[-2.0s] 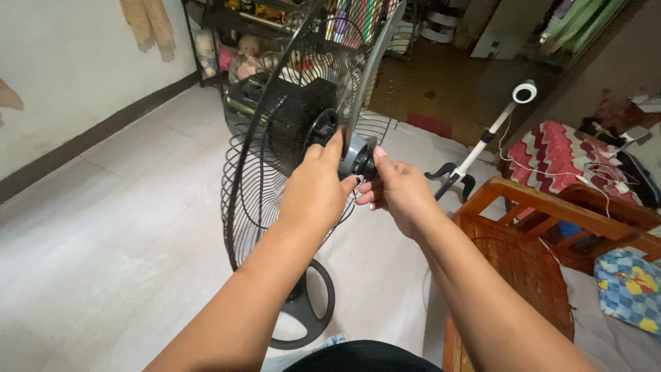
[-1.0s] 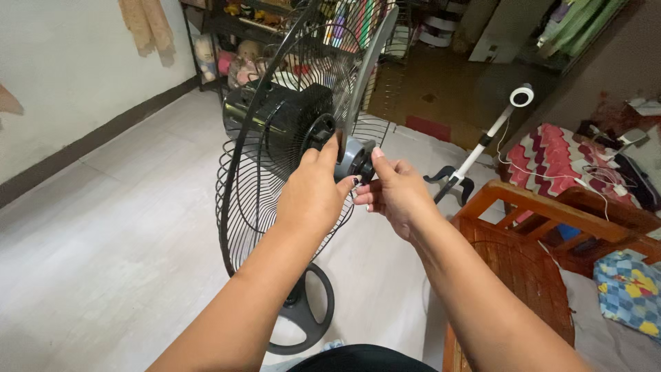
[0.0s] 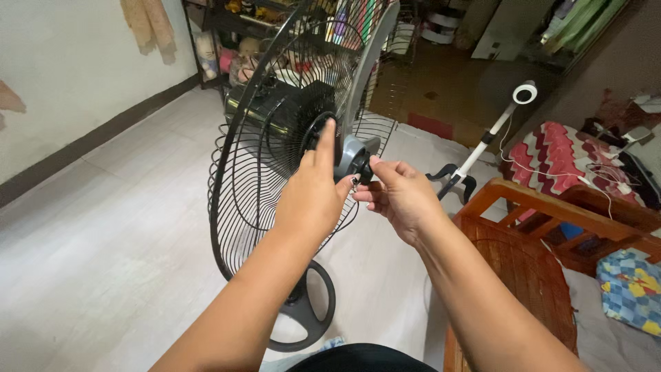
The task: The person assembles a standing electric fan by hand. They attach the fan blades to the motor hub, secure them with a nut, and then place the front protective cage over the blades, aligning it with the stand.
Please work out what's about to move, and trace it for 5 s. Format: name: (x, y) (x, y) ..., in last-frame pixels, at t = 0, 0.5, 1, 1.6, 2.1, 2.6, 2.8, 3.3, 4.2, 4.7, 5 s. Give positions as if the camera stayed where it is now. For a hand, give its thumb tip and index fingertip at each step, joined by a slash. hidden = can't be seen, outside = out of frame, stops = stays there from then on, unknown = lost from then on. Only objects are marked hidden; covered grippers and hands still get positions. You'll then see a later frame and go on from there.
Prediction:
left hand: (351, 183)/(326, 127) (355, 182)/(347, 157) (351, 183)/(353, 157) (348, 189)/(352, 152) stops
right hand: (375, 157)/(374, 170) (367, 165)/(376, 164) (381, 155)/(360, 178) (366, 162)/(364, 179) (379, 158)/(367, 192) (362, 168)/(376, 176) (366, 171)/(374, 172) (372, 161)/(371, 182) (366, 162)/(377, 171) (367, 162)/(372, 185) (379, 153)/(365, 191)

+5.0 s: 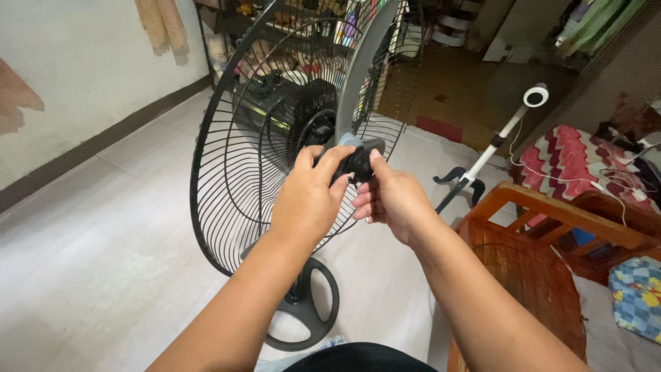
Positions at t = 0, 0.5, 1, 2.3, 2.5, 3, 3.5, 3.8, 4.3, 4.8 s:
left hand: (347, 178)/(347, 150) (348, 179)/(347, 150) (347, 181)/(347, 149) (348, 180)/(347, 151) (348, 180)/(348, 149) (347, 179)/(348, 147) (341, 187)/(346, 152) (333, 186)/(346, 154) (321, 182)/(330, 131) (342, 177)/(326, 144)
right hand: (377, 150)/(363, 188) (378, 150)/(372, 165) (369, 152)/(362, 182) (379, 154)/(357, 188) (382, 150)/(371, 169) (358, 167)/(368, 178) (354, 179)/(378, 167) (354, 183)/(375, 169) (378, 154)/(358, 183) (378, 147)/(371, 169)

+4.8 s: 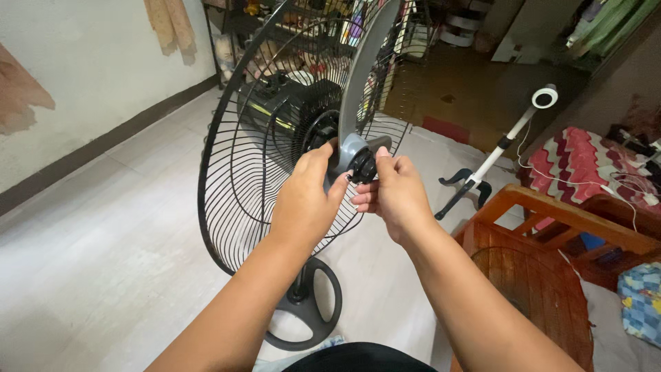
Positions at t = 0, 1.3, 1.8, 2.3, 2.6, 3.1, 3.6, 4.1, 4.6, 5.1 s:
right hand: (383, 148)/(375, 170) (372, 156)/(365, 183) (378, 153)/(365, 176) (379, 150)/(373, 170) (368, 164)/(376, 166) (367, 166)/(372, 179) (384, 156)/(366, 191) (366, 170)/(373, 176) (378, 150)/(372, 173) (362, 168)/(374, 172)

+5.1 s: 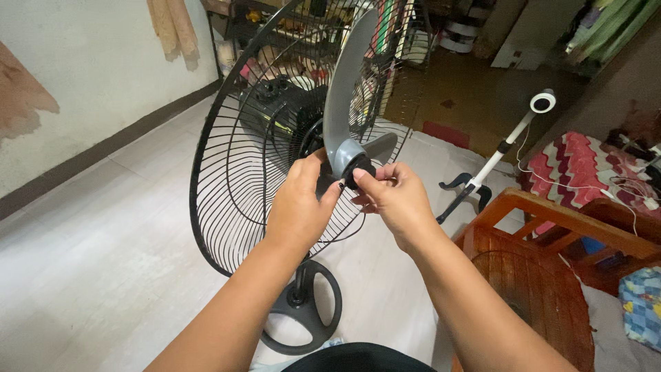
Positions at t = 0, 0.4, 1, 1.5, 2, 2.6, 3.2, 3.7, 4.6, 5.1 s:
black fan blade nut: (359, 172) (361, 174) (374, 178) (359, 163) (359, 165) (360, 168) (359, 170) stops
left hand: (339, 187)/(326, 149) (339, 189)/(328, 153) (336, 180)/(319, 145) (341, 169)/(327, 145) (342, 172)/(329, 146) (342, 176)/(328, 146) (340, 177)/(326, 151) (331, 196)/(322, 155) (329, 194)/(322, 160) (329, 194)/(321, 162)
right hand: (358, 171)/(371, 175) (361, 181)/(375, 181) (374, 192)/(385, 174) (356, 181)/(372, 162) (368, 169)/(376, 161) (365, 174)/(375, 173) (372, 164)/(365, 178) (361, 177)/(374, 167) (367, 171)/(369, 182) (368, 170)/(376, 172)

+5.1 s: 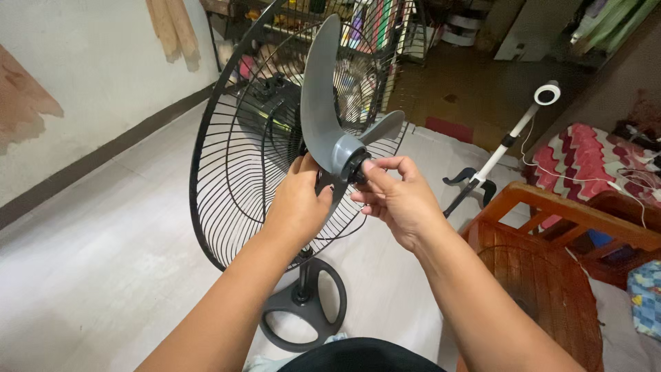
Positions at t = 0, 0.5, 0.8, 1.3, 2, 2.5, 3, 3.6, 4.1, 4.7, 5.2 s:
right hand: (369, 164)/(376, 166) (365, 165)/(376, 169) (358, 172)/(375, 159) (369, 156)/(359, 177) (369, 162)/(372, 161) (350, 181)/(373, 165) (354, 171)/(370, 157) (366, 154)/(362, 172) (367, 153)/(357, 189) (352, 172)/(369, 179) (369, 159)/(363, 186)

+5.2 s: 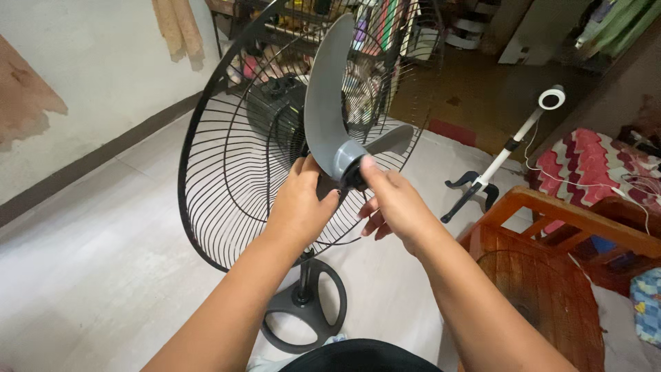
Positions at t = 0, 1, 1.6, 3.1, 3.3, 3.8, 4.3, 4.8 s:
right hand: (372, 162)/(366, 189) (362, 163)/(355, 193) (355, 178)/(372, 188) (363, 161)/(347, 199) (337, 192)/(361, 193) (351, 175)/(363, 197) (347, 184)/(367, 188) (357, 167)/(362, 189)

